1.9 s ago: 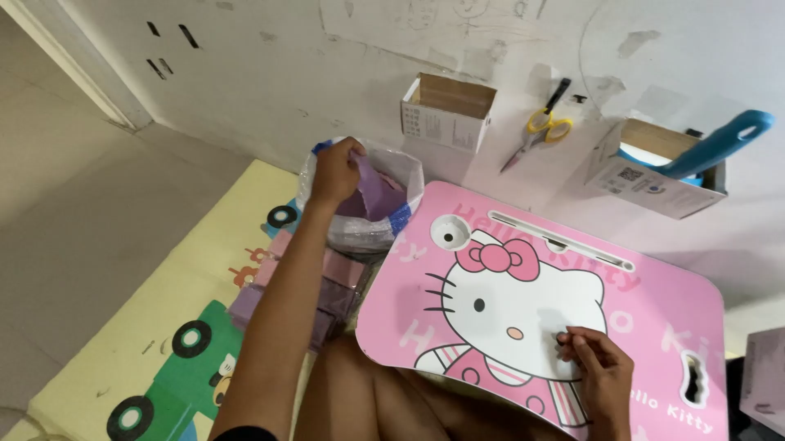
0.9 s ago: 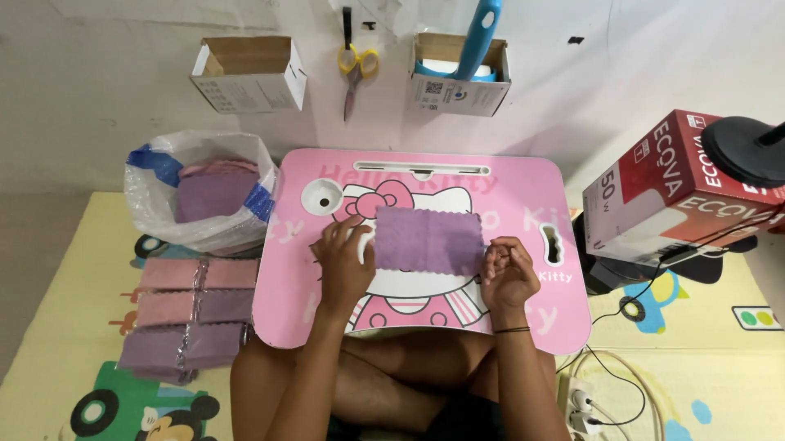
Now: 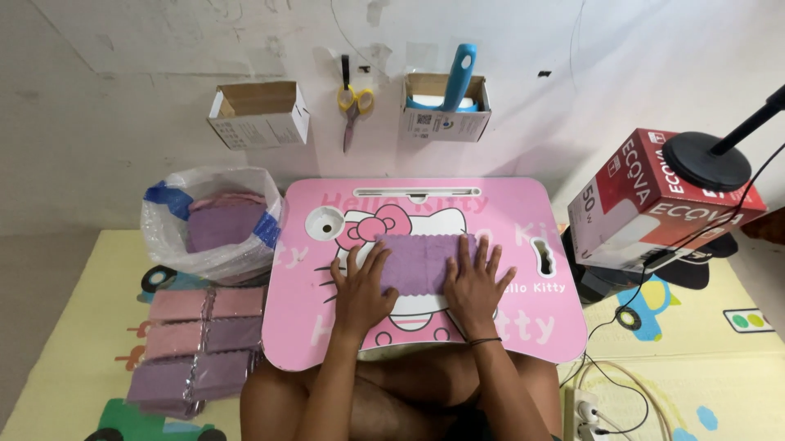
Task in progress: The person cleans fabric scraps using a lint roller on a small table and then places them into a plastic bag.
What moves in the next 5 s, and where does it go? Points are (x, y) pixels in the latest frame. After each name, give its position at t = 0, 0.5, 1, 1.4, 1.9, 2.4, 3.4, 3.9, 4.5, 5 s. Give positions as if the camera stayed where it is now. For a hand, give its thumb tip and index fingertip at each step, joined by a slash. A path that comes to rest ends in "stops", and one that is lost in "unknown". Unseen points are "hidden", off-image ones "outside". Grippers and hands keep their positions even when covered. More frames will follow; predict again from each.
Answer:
blue lint roller: (450, 102) (450, 102) (450, 102) (455, 81) (467, 179) (481, 239) (411, 248) (390, 248) (484, 244) (401, 248)
left hand: (389, 292)/(389, 253) (390, 280)/(383, 257) (377, 273)/(379, 254) (376, 273)/(377, 255) (374, 274)/(377, 262) (375, 274)/(374, 261) (365, 274)/(362, 251) (357, 274)/(355, 252) (391, 283)/(384, 258) (364, 273)/(360, 248)
right hand: (451, 260)/(462, 237) (497, 266)/(511, 234) (469, 95)/(432, 74) (490, 76)/(473, 82) (488, 182)/(490, 164) (494, 229)/(498, 228) (418, 240)/(426, 241) (396, 237)/(404, 236) (494, 236)/(498, 237) (410, 239)/(415, 239)

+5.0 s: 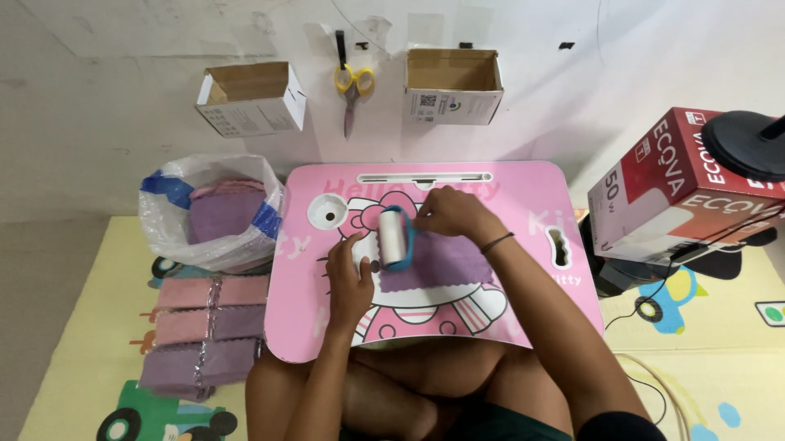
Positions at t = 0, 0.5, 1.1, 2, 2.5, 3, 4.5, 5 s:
blue lint roller: (406, 234) (476, 227) (445, 261) (415, 268) (525, 263) (476, 259) (472, 231) (474, 280)
left hand: (367, 261)/(362, 236) (379, 269)/(379, 242) (369, 266)/(376, 240) (367, 264)/(375, 240) (398, 274)/(393, 244) (401, 276)/(393, 249) (388, 270)/(387, 251) (379, 267)/(386, 250)
right hand: (415, 225)/(421, 225) (490, 221)/(494, 224) (455, 256)/(462, 254) (433, 266)/(431, 265) (542, 267)/(545, 252) (488, 285)/(482, 261) (484, 259)/(478, 235) (499, 293)/(484, 281)

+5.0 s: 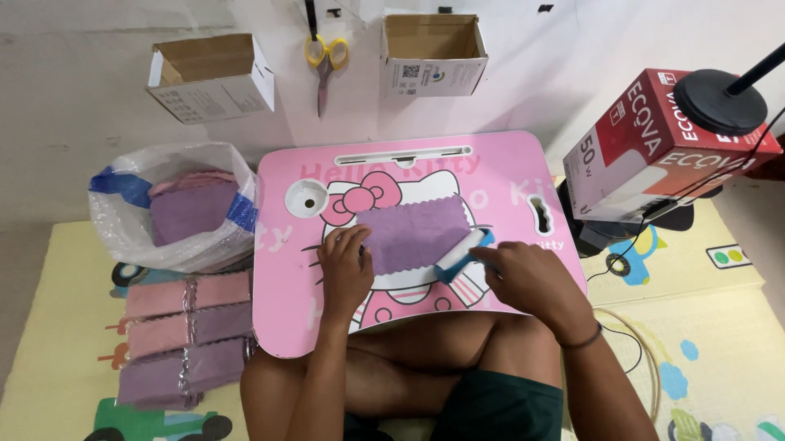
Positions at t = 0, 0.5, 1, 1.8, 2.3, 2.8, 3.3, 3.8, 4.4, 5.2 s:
blue lint roller: (469, 256) (453, 251) (429, 221) (434, 246) (369, 211) (375, 214) (496, 241) (412, 242) (375, 252) (476, 207)
left hand: (368, 251)/(373, 232) (367, 251)/(371, 231) (366, 252)/(367, 229) (366, 252)/(367, 231) (344, 248)/(340, 223) (347, 247)/(344, 221) (369, 250)/(372, 222) (344, 244)/(352, 220) (334, 242)/(347, 219) (376, 250)/(373, 225)
right hand: (495, 266)/(477, 256) (471, 249)/(462, 242) (454, 236)/(434, 220) (452, 248)/(440, 245) (398, 219)/(378, 212) (407, 222)/(382, 213) (532, 247)/(512, 250) (442, 234)/(423, 242) (414, 246)/(392, 251) (509, 200)/(489, 206)

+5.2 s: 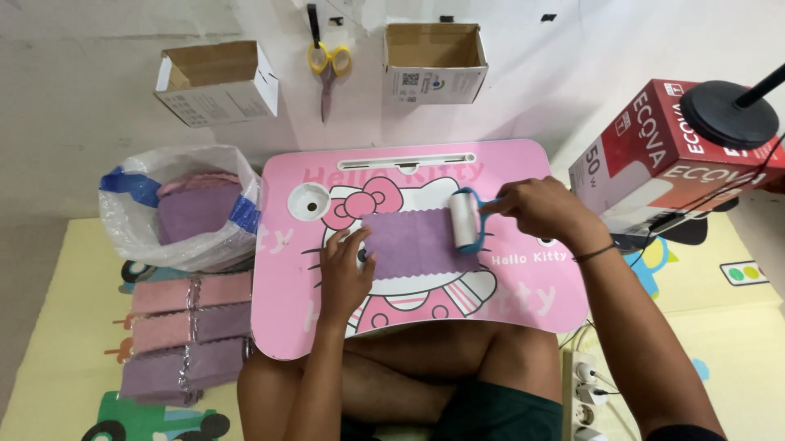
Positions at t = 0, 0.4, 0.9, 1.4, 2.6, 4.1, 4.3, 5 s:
purple and grey scalloped cloth: (418, 244) (418, 244) (418, 244) (418, 244) (412, 221) (411, 231) stops
blue lint roller: (475, 217) (370, 228) (494, 224) (494, 197) (495, 196) (450, 204) (462, 228) (465, 245)
left hand: (373, 257)/(371, 232) (341, 255)/(343, 221) (373, 257)/(368, 234) (365, 236)/(349, 235) (375, 191)/(368, 189) (397, 245)/(393, 223) (395, 247)/(390, 222) (405, 249)/(388, 220)
right hand: (508, 211)/(487, 216) (410, 224)/(385, 231) (534, 232)/(515, 230) (498, 228)/(497, 203) (498, 227)/(497, 201) (462, 230)/(453, 204) (479, 259)/(466, 230) (483, 270)/(473, 247)

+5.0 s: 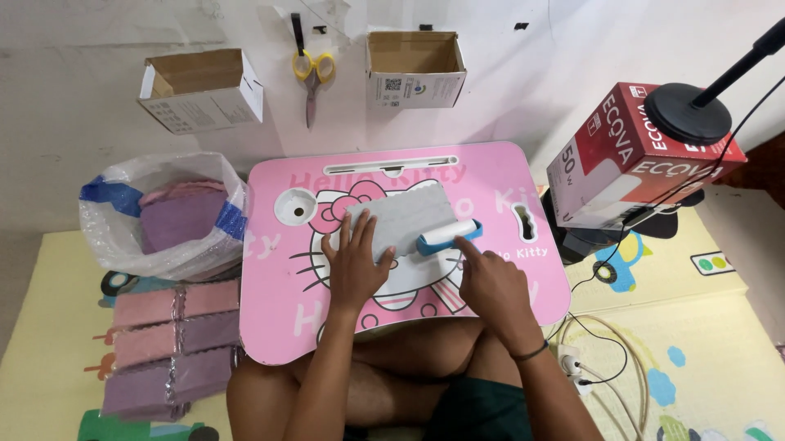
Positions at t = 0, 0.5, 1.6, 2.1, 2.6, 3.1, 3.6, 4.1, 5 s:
blue lint roller: (451, 241) (433, 204) (466, 246) (413, 223) (397, 214) (401, 218) (417, 244) (402, 241) (382, 242)
left hand: (393, 247)/(376, 220) (393, 249)/(371, 220) (390, 252)/(370, 221) (365, 246)/(359, 222) (358, 247)/(358, 222) (352, 247)/(355, 222) (352, 247)/(354, 221) (339, 234)/(344, 218) (318, 236)/(320, 217)
right hand: (470, 265)/(459, 242) (450, 233)/(440, 207) (491, 262)/(474, 245) (435, 235)/(429, 229) (417, 224)/(404, 210) (425, 232)/(409, 215) (441, 247)/(424, 240) (425, 239)/(406, 234) (408, 243)/(389, 235)

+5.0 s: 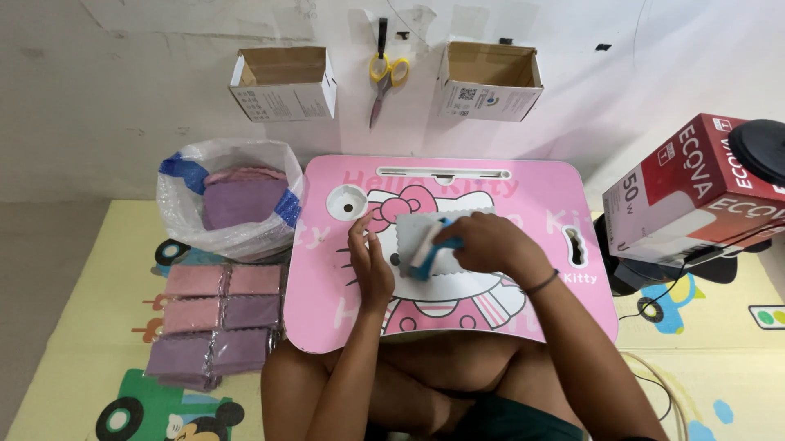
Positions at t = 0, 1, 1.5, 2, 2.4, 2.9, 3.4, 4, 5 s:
purple and grey scalloped cloth: (446, 243) (446, 243) (446, 243) (446, 243) (446, 243) (446, 243) (463, 241) (533, 245) (461, 256)
blue lint roller: (432, 247) (413, 206) (495, 218) (514, 241) (412, 256) (536, 249) (541, 216) (549, 218) (549, 218)
left hand: (371, 234)/(373, 215) (371, 233)/(375, 218) (406, 248)/(411, 243) (402, 245)/(406, 229) (366, 235)/(378, 221) (406, 238)/(397, 238) (404, 239)/(398, 242) (452, 237)/(468, 230) (410, 255)/(419, 247)
right hand: (459, 252)/(438, 241) (435, 211)/(414, 201) (528, 226)/(507, 214) (532, 242)/(525, 237) (432, 258)/(420, 255) (568, 254)/(554, 245) (536, 241)/(540, 223) (463, 272)/(458, 204) (472, 256)/(473, 266)

